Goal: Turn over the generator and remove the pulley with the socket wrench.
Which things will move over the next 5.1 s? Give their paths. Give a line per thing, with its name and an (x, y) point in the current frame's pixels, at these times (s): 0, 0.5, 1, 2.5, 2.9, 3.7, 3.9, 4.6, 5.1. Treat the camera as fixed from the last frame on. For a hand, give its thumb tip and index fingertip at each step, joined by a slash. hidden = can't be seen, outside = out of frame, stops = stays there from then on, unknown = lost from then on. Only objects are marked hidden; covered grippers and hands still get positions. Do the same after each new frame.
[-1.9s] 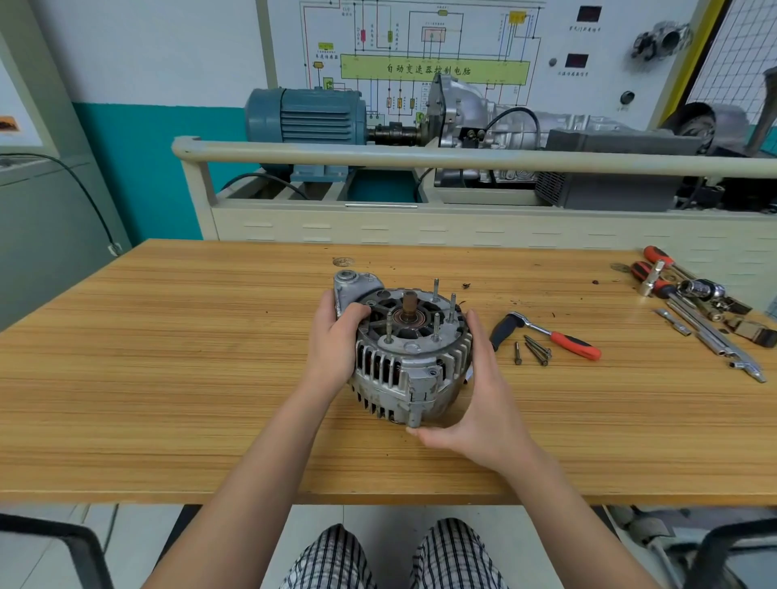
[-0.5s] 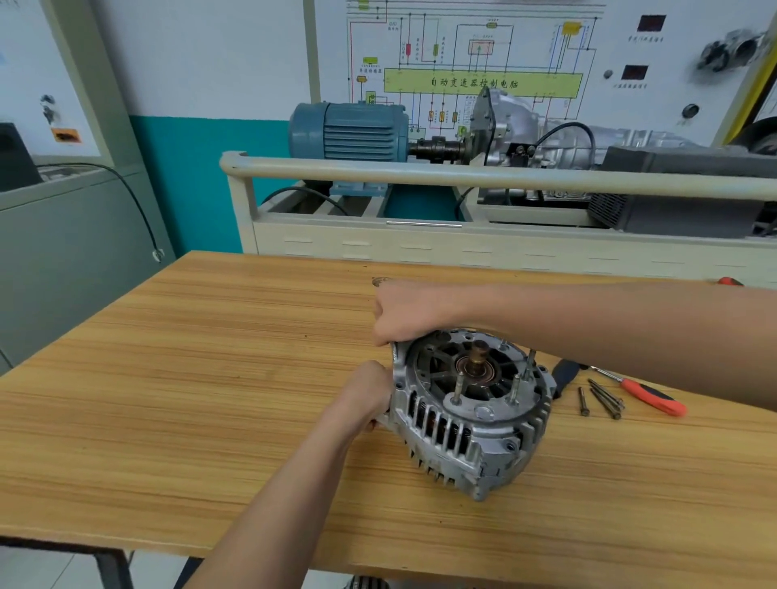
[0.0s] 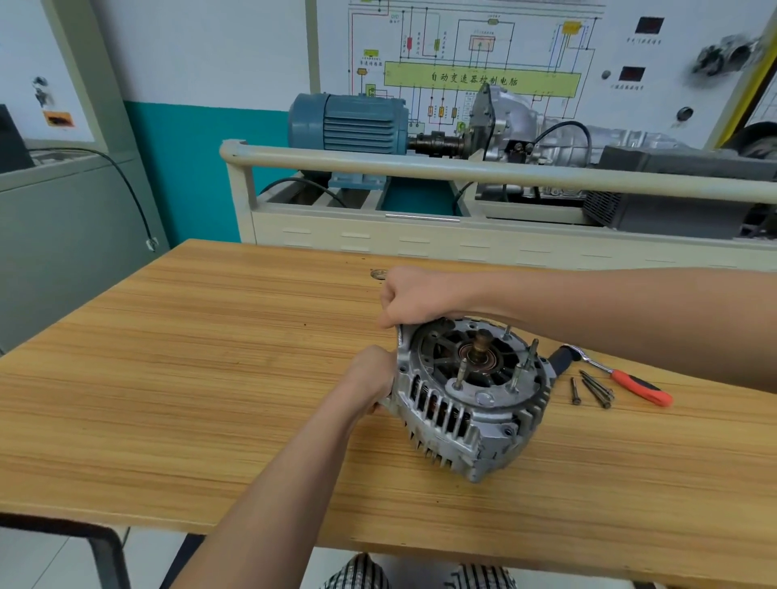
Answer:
silver alternator (generator): (467, 395) (468, 390) (468, 390) (449, 382) (446, 386) (437, 393) (435, 395) (430, 394) (423, 385)
left hand: (380, 372)/(396, 380) (376, 372)/(388, 375) (384, 369)/(387, 376) (467, 301)/(465, 306) (418, 259)/(426, 271) (442, 349)/(438, 290) (445, 348)/(411, 288) (460, 420)/(421, 301) (478, 470)/(423, 447)
right hand: (376, 324)/(391, 317) (376, 326)/(394, 317) (373, 322)/(384, 315) (547, 395)/(526, 388) (538, 388)/(526, 355) (497, 436)/(506, 393) (501, 395)/(519, 332) (508, 302)/(510, 334) (513, 310)/(513, 341)

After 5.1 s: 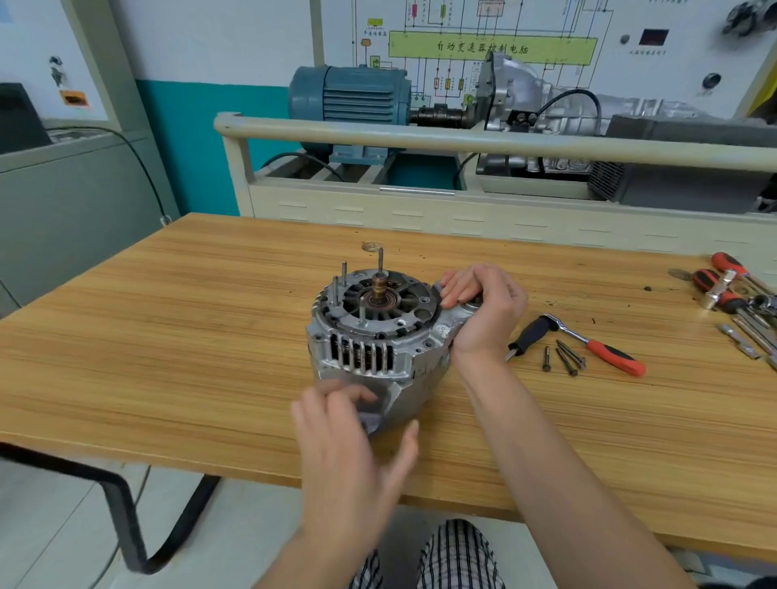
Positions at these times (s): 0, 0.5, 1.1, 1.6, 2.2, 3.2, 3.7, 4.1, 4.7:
silver alternator (generator): (384, 344) (370, 332) (402, 316) (386, 323) (391, 321) (440, 321) (446, 324) (443, 324) (425, 321)
left hand: (419, 418)/(370, 395) (314, 417)/(331, 387) (326, 316)/(337, 305) (327, 283)/(329, 278) (397, 366)/(341, 276) (451, 360)/(333, 287) (445, 373)/(390, 333) (438, 373)/(387, 314) (401, 352)/(353, 267)
right hand: (466, 269)/(459, 296) (449, 243)/(440, 275) (479, 245)/(471, 270) (406, 306)/(408, 290) (421, 323)/(377, 272) (497, 354)/(456, 288) (491, 368)/(468, 287) (483, 372)/(468, 268) (445, 382)/(445, 270)

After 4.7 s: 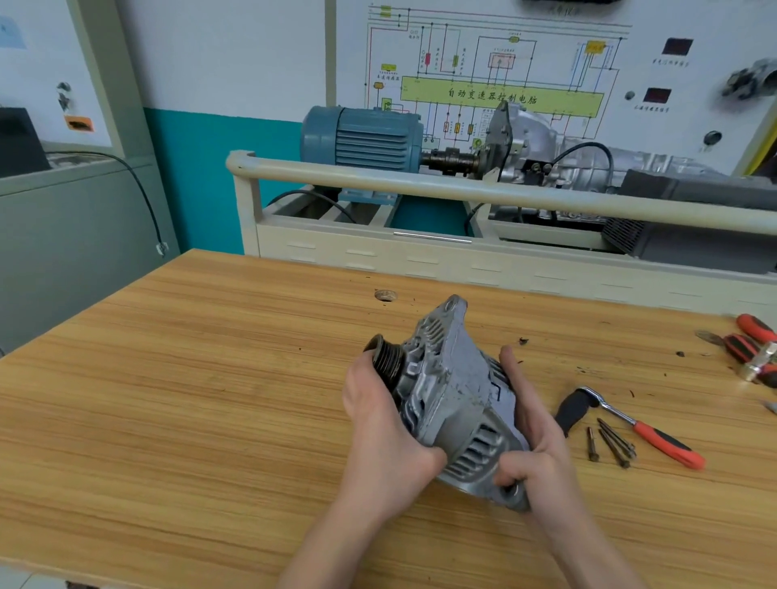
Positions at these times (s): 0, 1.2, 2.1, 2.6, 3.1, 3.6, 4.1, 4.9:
silver alternator (generator): (459, 401) (486, 428) (492, 456) (472, 421) (466, 410) (462, 416) (468, 424) (487, 441)
left hand: (440, 449)/(384, 343) (463, 422)/(475, 319) (472, 388)/(421, 377) (443, 358)/(429, 338) (437, 349)/(449, 333) (435, 296)/(443, 332) (458, 309)/(464, 355) (750, 354)/(759, 335)
right hand: (495, 492)/(493, 354) (500, 462)/(507, 380) (562, 388)/(570, 380) (547, 371)/(552, 361) (508, 344)/(493, 329) (484, 325)/(462, 316) (508, 334)/(502, 384) (670, 381)/(678, 394)

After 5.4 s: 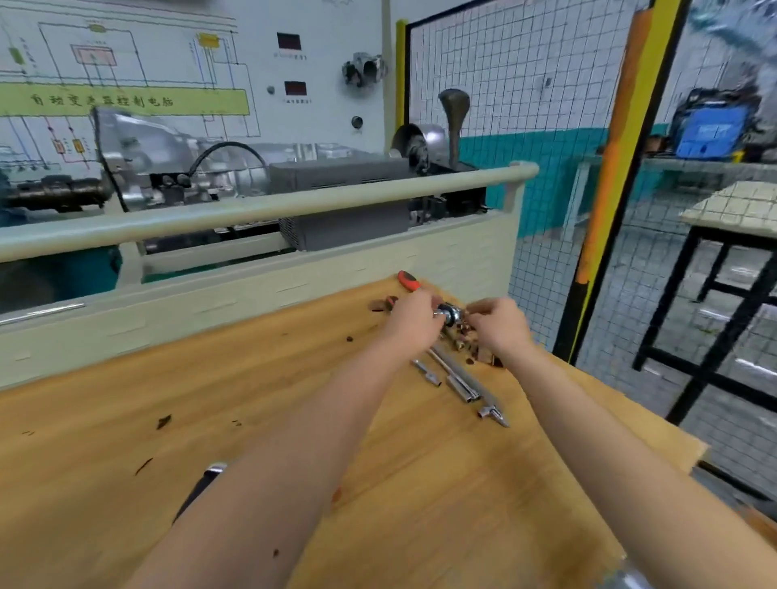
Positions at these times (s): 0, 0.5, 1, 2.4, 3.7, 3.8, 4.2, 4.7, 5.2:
large red-handled ratchet socket wrench: (426, 296) (427, 295) (428, 296) outside outside outside outside outside outside
left hand: (442, 315)/(438, 302) (430, 318)/(437, 309) (424, 322)/(434, 314) unknown
right hand: (470, 316)/(462, 310) (441, 300)/(441, 301) (438, 304)/(443, 301) outside unknown

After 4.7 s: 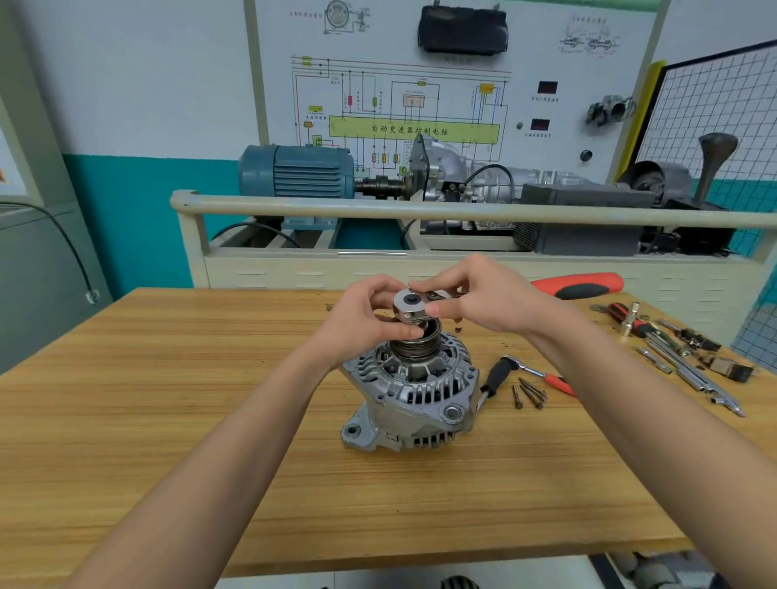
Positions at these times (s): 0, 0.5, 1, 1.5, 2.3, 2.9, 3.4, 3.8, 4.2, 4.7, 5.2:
large red-handled ratchet socket wrench: (516, 294) (516, 299) (515, 307) (516, 311) (512, 304) (521, 327) (462, 285) (521, 331) (518, 316) (477, 289) (518, 305)
left hand: (419, 335)/(414, 298) (449, 325)/(432, 294) (451, 316)/(444, 301) (445, 317)/(444, 303) (444, 320)/(440, 301) (450, 323)/(441, 303) (446, 317)/(432, 294) (441, 320)/(439, 309) (446, 319)/(445, 306) (421, 263)/(430, 274) (427, 286)/(451, 296)
right hand: (419, 308)/(402, 286) (416, 307)/(402, 283) (473, 272)/(501, 318) (429, 298)/(447, 321) (464, 291)/(493, 330) (483, 287)/(522, 341) (461, 255)/(462, 283) (512, 303)/(535, 356) (498, 275)/(526, 323) (467, 260)/(481, 293) (489, 279)/(517, 319)

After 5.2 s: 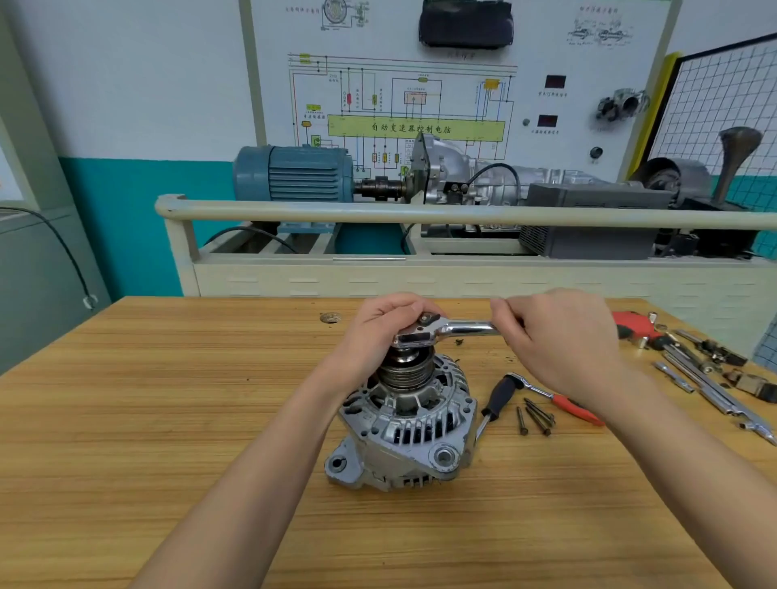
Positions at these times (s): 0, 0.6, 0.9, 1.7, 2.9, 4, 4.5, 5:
silver alternator (generator): (406, 423) (406, 423) (405, 422) (406, 423) (405, 419) (402, 419) (389, 436) (389, 436)
large red-handled ratchet socket wrench: (522, 328) (527, 384) (523, 397) (531, 392) (436, 292) (329, 332) (341, 373) (360, 443)
left hand: (418, 305)/(445, 317) (427, 350)/(431, 335) (426, 349)/(431, 340) (442, 376)/(400, 324) (439, 382)/(405, 324) (443, 380)/(407, 352) (300, 320)/(292, 353) (425, 324)/(437, 322)
right hand: (488, 298)/(521, 343) (517, 411)/(554, 419) (510, 425)/(521, 396) (539, 424)/(546, 412) (429, 291)/(446, 274) (268, 347)/(279, 333) unknown

